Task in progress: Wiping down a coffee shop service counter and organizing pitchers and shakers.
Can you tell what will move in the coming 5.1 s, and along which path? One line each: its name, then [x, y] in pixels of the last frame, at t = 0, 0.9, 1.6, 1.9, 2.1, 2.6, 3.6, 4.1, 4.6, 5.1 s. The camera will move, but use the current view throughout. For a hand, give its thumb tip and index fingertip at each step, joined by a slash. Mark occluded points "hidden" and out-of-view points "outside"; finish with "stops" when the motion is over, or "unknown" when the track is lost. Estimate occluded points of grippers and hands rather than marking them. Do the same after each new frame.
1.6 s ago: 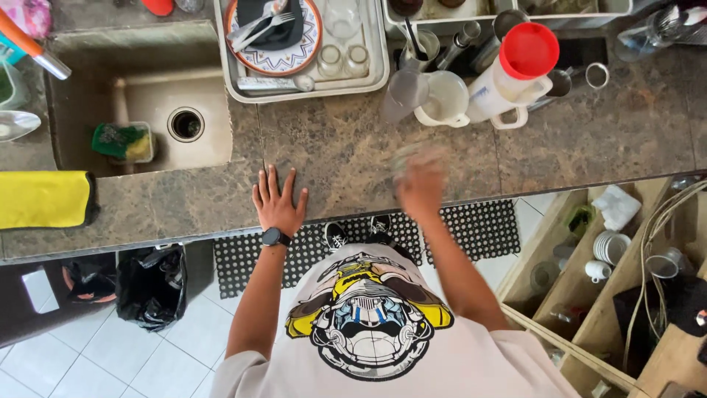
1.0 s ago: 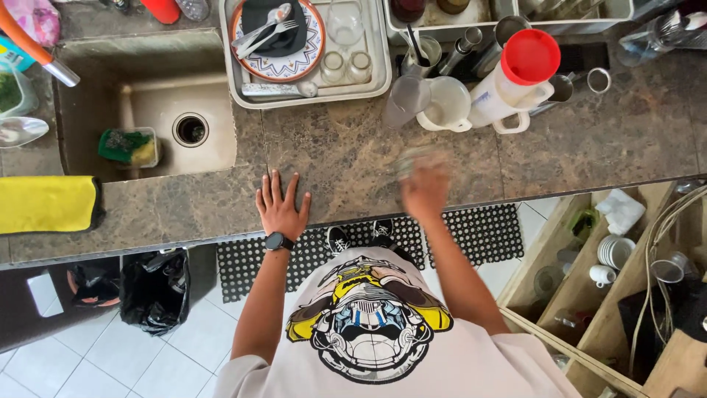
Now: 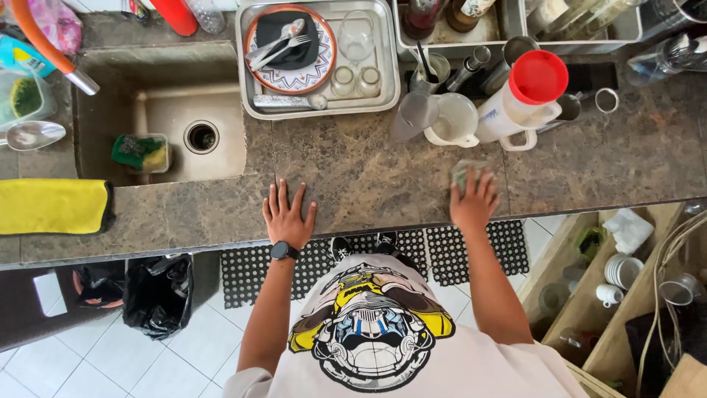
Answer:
small gray-green cloth: [470, 176] [422, 176] [389, 190] [415, 189] [462, 180] [368, 171] [435, 168] [423, 179] [414, 197] [403, 196]
translucent plastic cup: [414, 115] [414, 115] [414, 115] [407, 113] [382, 120] [268, 130] [258, 120] stops
left hand: [315, 203]/[304, 184] [315, 204]/[303, 184] [385, 163]/[372, 130] [411, 139]/[392, 107] [390, 140]/[367, 112] [288, 143]/[260, 128] [326, 192]/[303, 169] [323, 194]/[309, 174] [319, 194]/[306, 172] [318, 197]/[305, 174]
right hand: [455, 183]/[472, 165] [406, 193]/[413, 173] [378, 207]/[381, 184] [401, 204]/[406, 182] [446, 189]/[462, 171] [359, 191]/[358, 167] [420, 176]/[433, 154] [412, 196]/[417, 173] [408, 214]/[406, 194] [399, 213]/[396, 191]

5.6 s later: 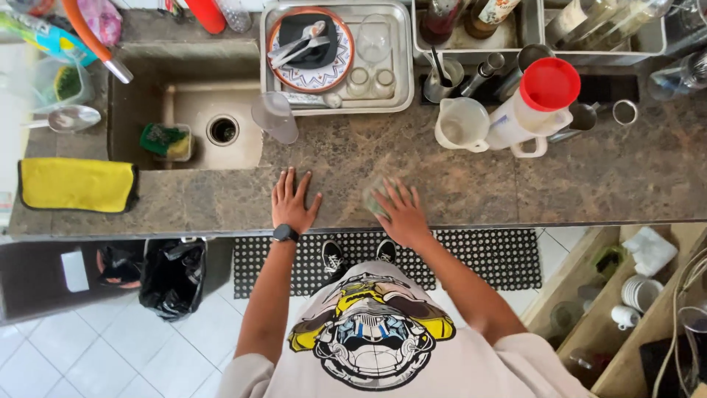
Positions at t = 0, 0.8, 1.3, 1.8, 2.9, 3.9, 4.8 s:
small gray-green cloth: [381, 196] [423, 192] [380, 200] [376, 180] [444, 168] [388, 198] [414, 176]
right hand: [377, 214]/[372, 192] [411, 206]/[417, 185] [376, 218]/[374, 196] [367, 198]/[368, 174] [427, 175]/[444, 157] [386, 213]/[385, 191] [397, 190]/[408, 168]

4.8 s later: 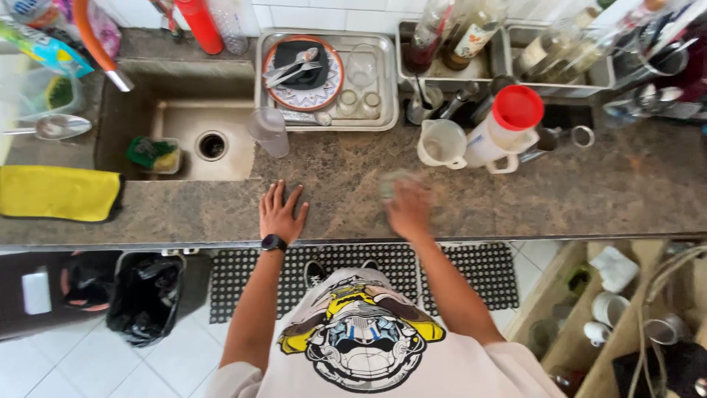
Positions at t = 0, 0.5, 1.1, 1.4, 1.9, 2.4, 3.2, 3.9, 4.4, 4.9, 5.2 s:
small gray-green cloth: [401, 186] [412, 193] [393, 203] [375, 176] [391, 181] [402, 199] [422, 192] [430, 191] [407, 206] [359, 207] [423, 190]
right hand: [385, 199]/[394, 178] [403, 209]/[411, 186] [388, 220]/[388, 197] [364, 196]/[371, 172] [380, 194]/[388, 174] [392, 215]/[396, 193] [407, 201]/[421, 183] [410, 197]/[426, 186] [400, 221]/[403, 200] [354, 225]/[350, 201] [411, 201]/[423, 180]

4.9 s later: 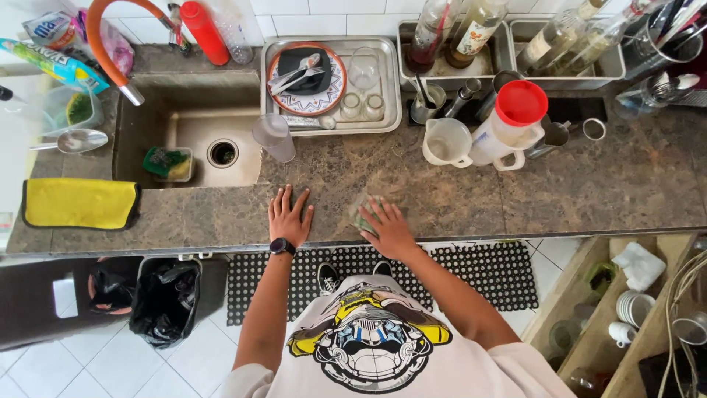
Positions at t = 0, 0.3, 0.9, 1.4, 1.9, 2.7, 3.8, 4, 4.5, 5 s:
small gray-green cloth: [367, 213] [431, 197] [419, 202] [359, 217] [374, 188] [362, 214] [402, 184] [353, 209] [417, 197] [384, 194]
right hand: [362, 230]/[358, 207] [418, 208]/[431, 188] [410, 217]/[417, 194] [355, 234]/[353, 212] [362, 206]/[368, 182] [356, 228]/[356, 206] [388, 192]/[398, 174] [346, 227]/[348, 202] [412, 206]/[420, 184] [371, 209]/[374, 185]

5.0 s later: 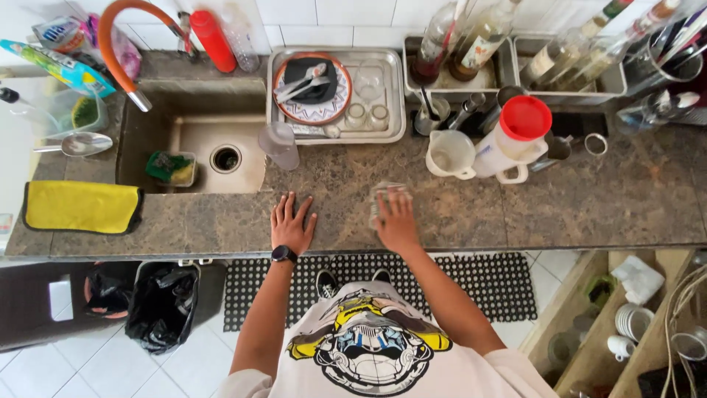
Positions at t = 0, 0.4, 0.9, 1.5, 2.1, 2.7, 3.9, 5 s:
small gray-green cloth: [388, 201] [427, 199] [421, 221] [408, 219] [378, 203] [381, 204] [369, 211] [412, 203]
left hand: [316, 216]/[312, 198] [316, 215]/[311, 198] [318, 219]/[313, 202] [318, 219]/[313, 202] [317, 218]/[312, 201] [318, 218]/[313, 200] [311, 258]/[306, 254] [311, 223]/[303, 199]
right hand: [375, 217]/[378, 193] [409, 207]/[426, 191] [408, 234]/[424, 207] [400, 233]/[399, 208] [365, 214]/[379, 192] [373, 217]/[383, 192] [358, 223]/[362, 197] [394, 202]/[417, 186]

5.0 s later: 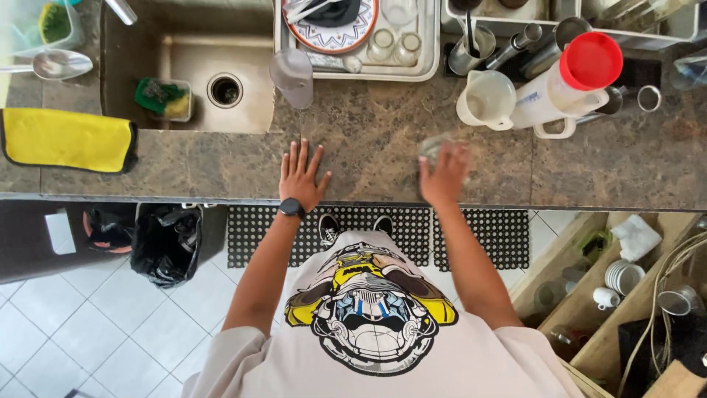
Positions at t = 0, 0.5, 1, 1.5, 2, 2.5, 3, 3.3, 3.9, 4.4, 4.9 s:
small gray-green cloth: [439, 155] [430, 160] [374, 176] [388, 159] [392, 145] [415, 140] [430, 148] [401, 168] [401, 172] [399, 155] [418, 140]
right hand: [420, 153]/[445, 136] [418, 167]/[440, 146] [366, 189]/[371, 162] [373, 173]/[380, 143] [381, 157]/[389, 129] [401, 149]/[418, 127] [418, 159]/[436, 135] [394, 185]/[400, 161] [392, 184]/[401, 157] [384, 170]/[398, 140] [403, 143]/[423, 126]

